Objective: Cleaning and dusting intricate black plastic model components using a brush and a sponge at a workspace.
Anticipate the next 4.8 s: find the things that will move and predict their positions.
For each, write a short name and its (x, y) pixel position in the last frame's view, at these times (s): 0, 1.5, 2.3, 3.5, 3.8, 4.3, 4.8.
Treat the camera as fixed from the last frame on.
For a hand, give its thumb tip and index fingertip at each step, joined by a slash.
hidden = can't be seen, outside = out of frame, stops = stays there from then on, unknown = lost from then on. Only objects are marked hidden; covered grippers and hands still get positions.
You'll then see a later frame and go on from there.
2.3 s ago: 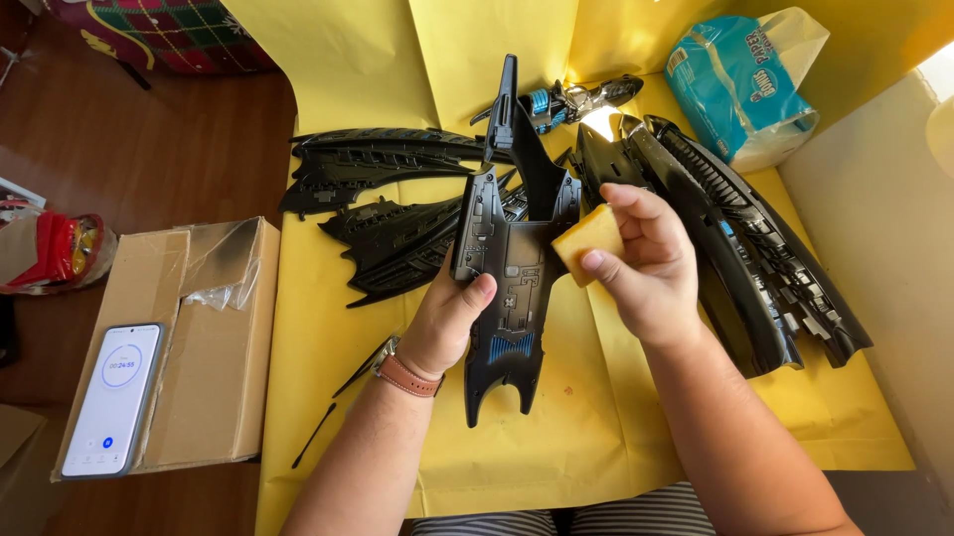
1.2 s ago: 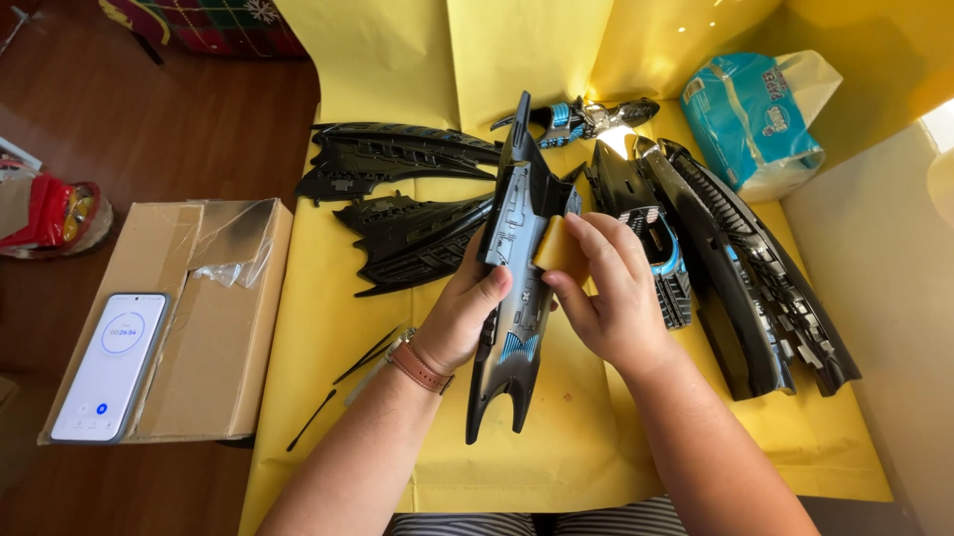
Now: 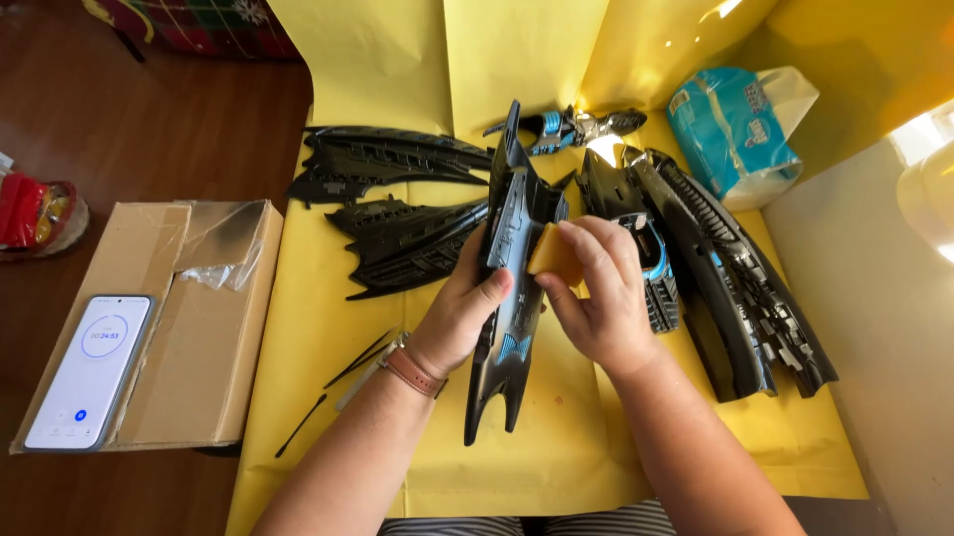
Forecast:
yellow sponge: (555, 253) (556, 251) (642, 254) (559, 289) (561, 287) (560, 273) (560, 280)
left hand: (514, 271)/(512, 214) (526, 272)/(519, 214) (500, 296)/(524, 222) (548, 353)/(512, 227) (540, 345)/(507, 225) (528, 331)/(502, 220) (534, 340)/(511, 221)
right hand: (539, 272)/(565, 223) (539, 266)/(571, 218) (617, 261)/(661, 244) (542, 332)/(564, 315) (547, 330)/(563, 313) (550, 322)/(561, 304) (550, 323)/(563, 304)

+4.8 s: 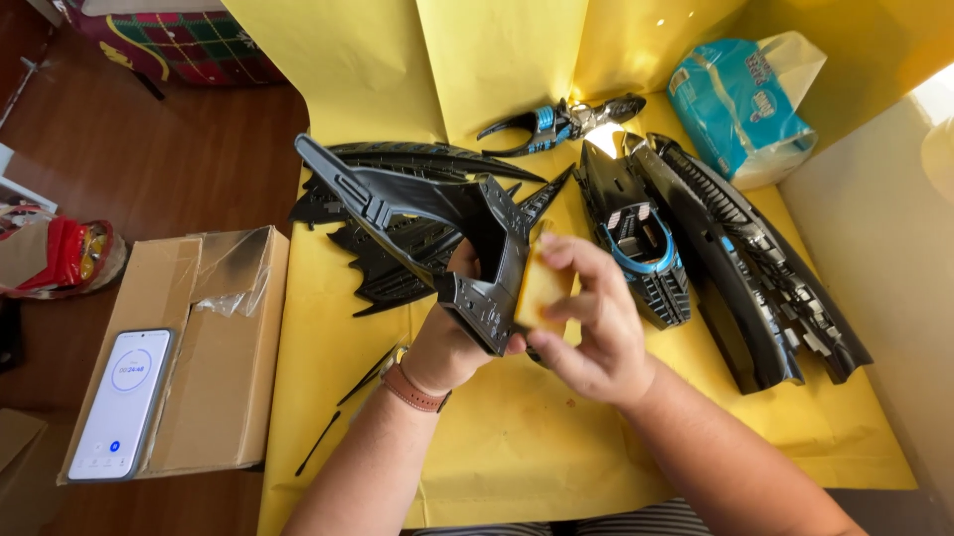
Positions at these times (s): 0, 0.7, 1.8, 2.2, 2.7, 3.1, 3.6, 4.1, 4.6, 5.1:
yellow sponge: (544, 289) (542, 298) (546, 272) (548, 269) (543, 269) (552, 251) (535, 292) (545, 265) (547, 264) (570, 261)
left hand: (529, 350)/(497, 231) (525, 340)/(495, 228) (535, 347)/(506, 224) (527, 346)/(501, 230) (530, 344)/(500, 229) (523, 351)/(505, 238) (520, 339)/(498, 229) (513, 336)/(494, 232) (518, 342)/(499, 234) (506, 355)/(495, 234)
right hand: (538, 334)/(549, 313) (535, 335)/(548, 311) (531, 330)/(546, 306) (536, 321)/(547, 298) (531, 322)/(544, 300) (542, 299)/(558, 281) (526, 327)/(542, 305) (528, 316)/(543, 297) (529, 320)/(544, 301) (561, 280)/(578, 272)

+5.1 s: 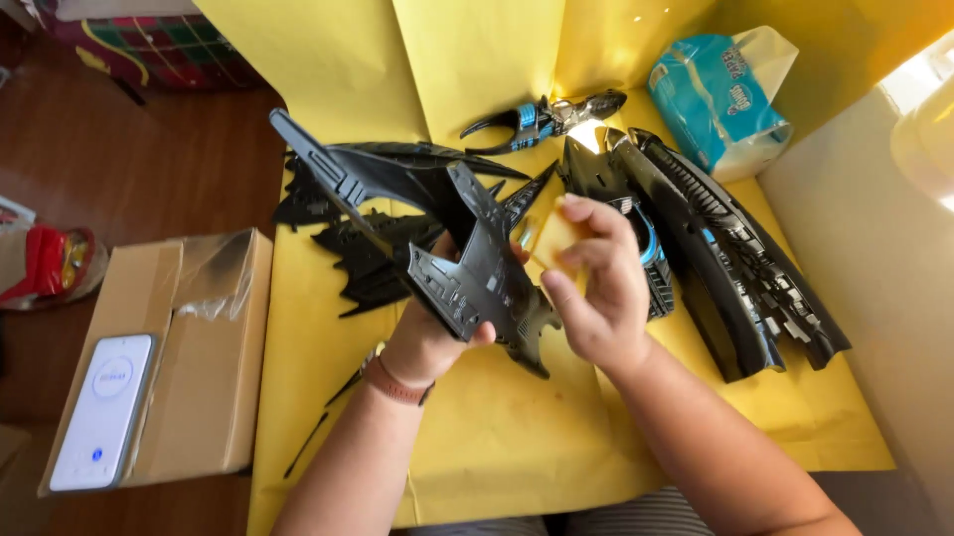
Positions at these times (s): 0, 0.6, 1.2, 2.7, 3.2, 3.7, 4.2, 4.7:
black plastic model hull with blue stripes: (484, 265) (504, 315) (495, 327) (481, 316) (476, 311) (456, 348) (471, 357) (470, 336)
yellow sponge: (559, 238) (558, 327) (544, 331) (531, 331) (516, 348) (594, 324) (539, 380) (512, 388)
left hand: (497, 334)/(484, 213) (535, 383)/(502, 268) (541, 402)/(504, 298) (525, 384)/(482, 282) (510, 390)/(463, 269) (473, 448)/(489, 311) (473, 448)/(513, 315) (495, 418)/(469, 259)
right hand: (550, 258)/(568, 249) (537, 381)/(552, 348) (527, 377)/(536, 351) (512, 388)/(522, 359) (501, 383)/(511, 355) (578, 376)/(595, 348) (525, 440)/(537, 410) (504, 434)/(508, 407)

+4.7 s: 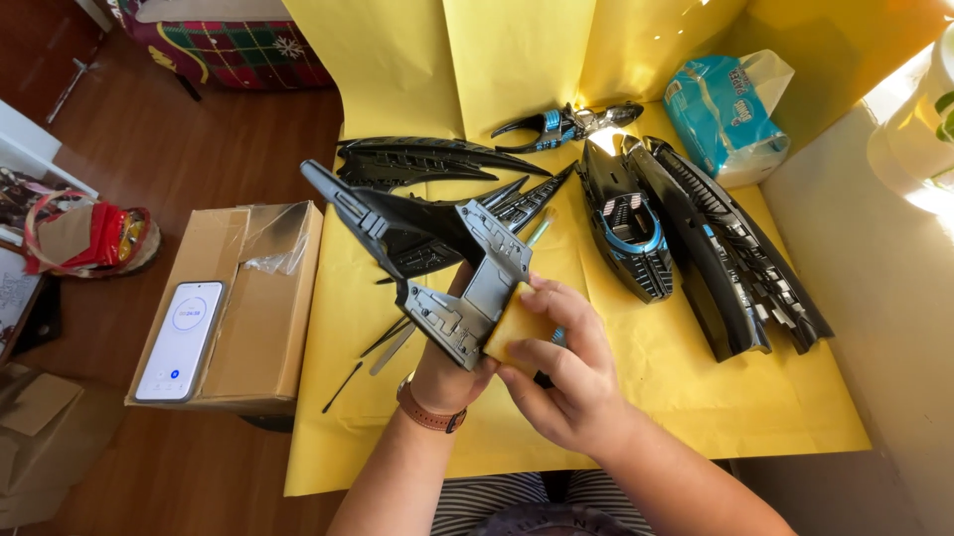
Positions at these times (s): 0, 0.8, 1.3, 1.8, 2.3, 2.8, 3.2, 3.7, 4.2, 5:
black plastic model hull with blue stripes: (487, 293) (513, 310) (532, 332) (530, 332) (526, 328) (524, 318) (527, 322) (534, 329) (537, 329) (517, 336)
yellow sponge: (520, 328) (591, 320) (572, 324) (560, 355) (562, 317) (603, 286) (558, 315) (635, 281) (655, 291) (653, 294)
left hand: (505, 355)/(490, 235) (476, 336)/(532, 302) (509, 335)/(555, 311) (508, 329)/(561, 325) (504, 324)/(558, 338) (487, 309)/(546, 341) (501, 317)/(555, 325) (502, 338)/(545, 323) (505, 349)/(540, 320) (469, 344)/(545, 360)
right hand: (512, 362)/(517, 343) (580, 374)/(595, 331) (563, 379)/(559, 344) (558, 409)/(553, 370) (561, 368)/(559, 335) (594, 325)/(598, 296) (551, 350)/(550, 318) (667, 305)/(651, 284) (694, 320)/(671, 288) (689, 322)/(667, 290)

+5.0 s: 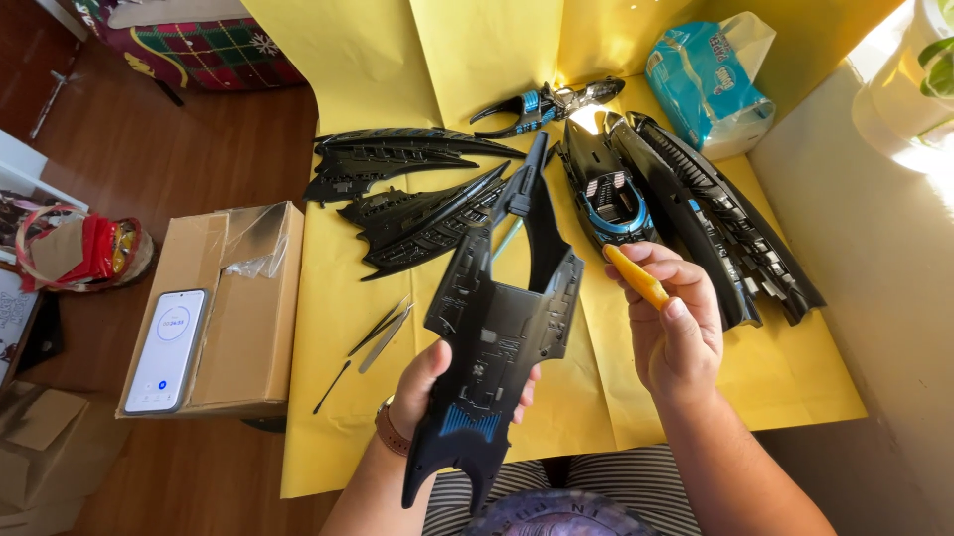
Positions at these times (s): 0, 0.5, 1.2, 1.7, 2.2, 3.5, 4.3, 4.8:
black plastic model hull with blue stripes: (499, 328) (495, 318) (510, 316) (504, 327) (498, 318) (498, 327) (496, 341) (507, 358)
yellow sponge: (637, 277) (626, 285) (584, 332) (576, 327) (575, 308) (576, 318) (602, 321) (567, 324)
left hand: (449, 339)/(530, 351) (437, 329)/(524, 353) (458, 335)/(534, 358) (457, 341)/(530, 368) (447, 336)/(524, 363) (449, 333)/(525, 361) (447, 376)/(525, 372) (516, 423)/(507, 312)
right hand: (674, 304)/(651, 272) (656, 316)/(637, 286) (575, 379)/(577, 335) (574, 372)/(569, 329) (569, 366)/(561, 327) (567, 364)/(560, 327) (603, 317)/(597, 283) (564, 318)/(567, 285)

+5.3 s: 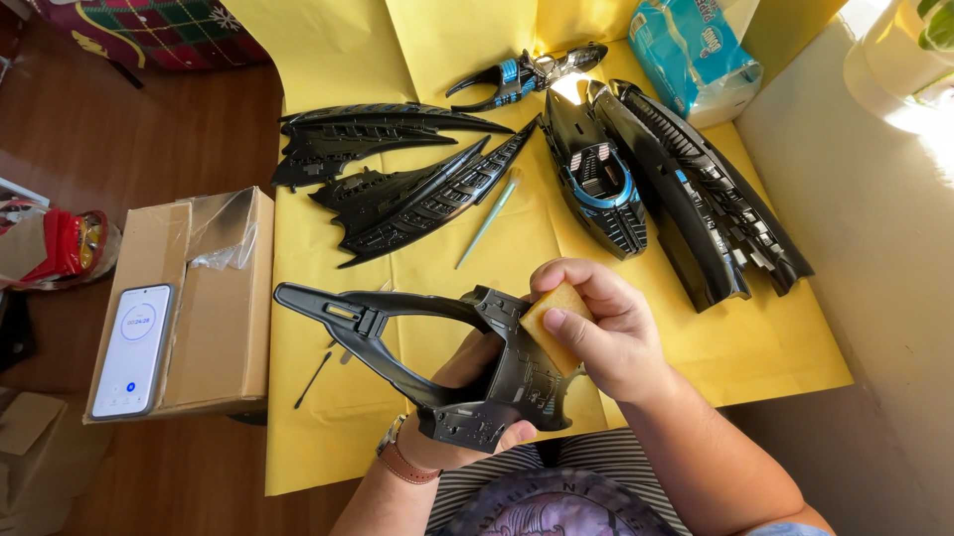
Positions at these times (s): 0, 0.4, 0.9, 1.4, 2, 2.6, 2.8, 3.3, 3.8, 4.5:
black plastic model hull with blue stripes: (507, 375) (508, 375) (510, 376) (506, 372) (507, 368) (491, 362) (473, 363) (460, 370) (466, 346) (469, 327)
yellow sponge: (558, 326) (555, 323) (554, 325) (554, 330) (555, 319) (600, 271) (579, 276) (585, 268) (588, 291) (543, 316)
left hand: (539, 425)/(532, 332) (537, 427)/(530, 335) (537, 427)/(528, 338) (533, 421)/(526, 332) (532, 425)/(530, 332) (512, 431)/(532, 332) (488, 438)/(529, 343) (467, 446)/(526, 356) (412, 395)/(520, 378) (421, 353)/(514, 374)
right hand: (549, 314)/(543, 289) (546, 306)/(544, 291) (543, 310)/(541, 296) (539, 311)/(536, 299) (543, 304)/(539, 291) (602, 252)/(598, 216) (587, 262)/(581, 226) (594, 278)/(592, 256) (597, 330)/(598, 320) (569, 365)/(559, 359)

